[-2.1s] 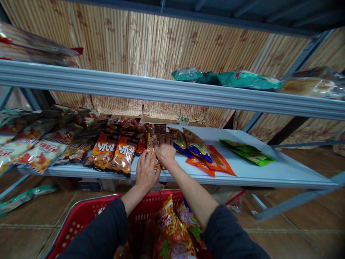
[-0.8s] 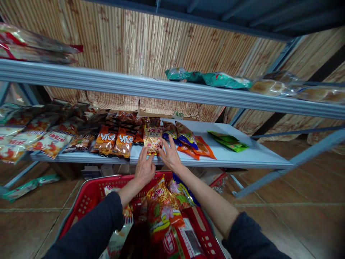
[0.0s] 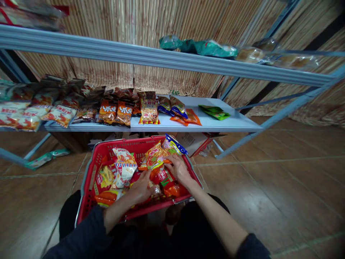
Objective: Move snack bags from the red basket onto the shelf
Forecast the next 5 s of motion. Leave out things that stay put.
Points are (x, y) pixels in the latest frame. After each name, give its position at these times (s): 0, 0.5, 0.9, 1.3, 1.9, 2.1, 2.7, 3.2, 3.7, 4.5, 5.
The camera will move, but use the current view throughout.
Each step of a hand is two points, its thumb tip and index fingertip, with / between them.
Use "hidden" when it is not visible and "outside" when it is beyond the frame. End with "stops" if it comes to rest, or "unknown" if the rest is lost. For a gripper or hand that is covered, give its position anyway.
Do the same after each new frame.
orange and yellow snack stick bag: (155, 160) (153, 164) (153, 162) (159, 173) (153, 168) (130, 156) (144, 169) (166, 173) (149, 181) (148, 190) (147, 191)
red and green snack packet: (163, 176) (163, 176) (163, 176) (163, 177) (164, 178) (164, 178) (174, 146) (169, 158) (160, 169) (159, 171) (160, 177)
left hand: (156, 185)/(153, 169) (146, 162)/(148, 163) (146, 163)/(139, 152) (150, 165)/(146, 156) (148, 164)/(147, 161) (130, 156)/(129, 152) (144, 166)/(143, 163) (163, 173)/(165, 165) (148, 168)/(146, 160) (146, 160)/(147, 151) (160, 163)/(158, 156)
right hand: (167, 163)/(163, 159) (168, 169)/(164, 168) (175, 163)/(172, 154) (165, 155)/(162, 155) (164, 153)/(160, 153) (168, 184)/(163, 164) (176, 157)/(174, 154) (165, 167)/(167, 152) (150, 178)/(148, 162) (186, 135)/(183, 133) (181, 131)/(179, 132)

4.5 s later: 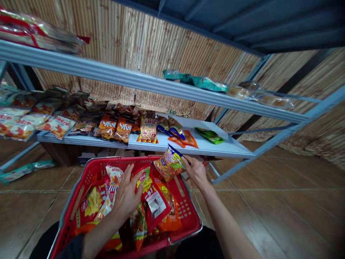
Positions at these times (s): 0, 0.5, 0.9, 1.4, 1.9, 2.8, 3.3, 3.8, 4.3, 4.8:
yellow snack bag with blue edges: (170, 163) (169, 179) (161, 174) (167, 167) (171, 166) (172, 160) (180, 190) (177, 190) (185, 210) (180, 206)
red and green snack packet: (152, 196) (156, 205) stops
red shopping basket: (129, 209) (129, 209) (129, 209) (129, 209) (129, 209) (129, 209) (129, 209) (129, 209) (129, 209) (144, 207)
left hand: (141, 184)/(142, 173) (155, 190)/(154, 179) (146, 185)/(144, 176) (150, 181)/(148, 174) (142, 180)/(142, 178) (157, 172)/(162, 167) (164, 187)/(169, 170) (163, 189)/(161, 176) (160, 185)/(161, 185) (161, 186)/(162, 188)
right hand: (183, 158)/(180, 156) (179, 155)/(176, 155) (180, 160)/(173, 155) (167, 173)/(162, 166) (173, 169)/(166, 166) (170, 170)/(169, 158) (174, 187)/(166, 174) unknown

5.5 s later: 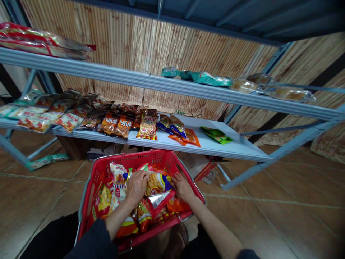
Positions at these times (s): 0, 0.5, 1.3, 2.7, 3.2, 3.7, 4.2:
yellow snack bag with blue edges: (155, 183) (164, 188) (172, 189) (173, 185) (174, 186) (172, 172) (178, 170)
red shopping basket: (139, 198) (152, 198) (164, 202) (163, 199) (160, 190) (172, 187) (172, 187)
left hand: (147, 175)/(148, 178) (157, 179)/(158, 182) (163, 179)/(165, 182) (165, 178)/(166, 182) (166, 176)/(166, 181) (162, 163)/(162, 168) (172, 173)/(170, 166)
right hand: (173, 183)/(170, 177) (183, 196)/(181, 188) (190, 197)/(188, 190) (193, 198)/(190, 192) (195, 197)/(188, 190) (191, 169)/(184, 165) (187, 150)/(188, 153)

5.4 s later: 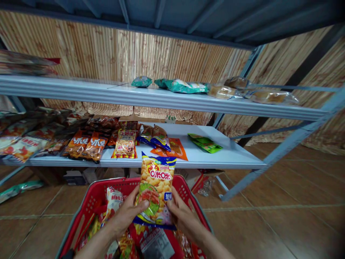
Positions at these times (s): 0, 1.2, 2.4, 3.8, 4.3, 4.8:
yellow snack bag with blue edges: (156, 190) (150, 134) (152, 142) stops
flat orange snack packet: (160, 153) (160, 153) (160, 153) (168, 154) (176, 151) (175, 151)
flat orange snack packet: (177, 149) (177, 149) (177, 149) (180, 147) (191, 148) (189, 149)
left hand: (147, 202)/(148, 184) (150, 142)/(140, 132) (147, 148)/(146, 139) (162, 146)/(163, 140) (159, 143)/(161, 134) (158, 145)/(158, 135)
right hand: (169, 198)/(162, 181) (154, 140)/(154, 136) (165, 140)/(159, 137) (165, 156)/(162, 153) (189, 158)/(186, 159) unknown

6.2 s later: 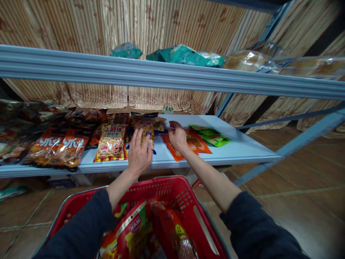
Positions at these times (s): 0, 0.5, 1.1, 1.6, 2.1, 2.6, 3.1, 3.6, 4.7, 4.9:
orange and yellow snack stick bag: hidden hidden (152, 245) (150, 220) (161, 201) (178, 187) (195, 198) (152, 226) outside outside
red and green snack packet: (135, 230) outside outside outside outside outside outside outside hidden hidden
left hand: (149, 147)/(149, 138) (123, 224)/(126, 218) (128, 236)/(122, 219) outside/(133, 255) unknown
right hand: (169, 130)/(168, 124) (147, 237)/(147, 226) outside/(148, 236) (160, 227)/(153, 218) (179, 197)/(174, 194) (202, 180)/(195, 175) (230, 191)/(216, 176) outside/(171, 250) (176, 234)/(168, 218) (160, 228)/(157, 216)

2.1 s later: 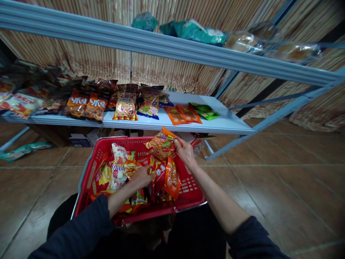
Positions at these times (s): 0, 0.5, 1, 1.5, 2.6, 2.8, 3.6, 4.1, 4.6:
orange and yellow snack stick bag: (163, 144) (175, 135) (185, 131) (158, 148) (155, 165) (155, 168) (178, 157) (170, 154) (170, 149)
red and green snack packet: (153, 174) (154, 173) (153, 181) (153, 181) hidden hidden (153, 171) (148, 172) hidden
right hand: (175, 140)/(172, 141) (192, 129)/(188, 129) (205, 122)/(200, 121) (171, 159)/(168, 158) (172, 150)/(168, 148) (163, 148)/(161, 147) (183, 141)/(181, 140) (178, 140)/(175, 139) (177, 137)/(173, 136)

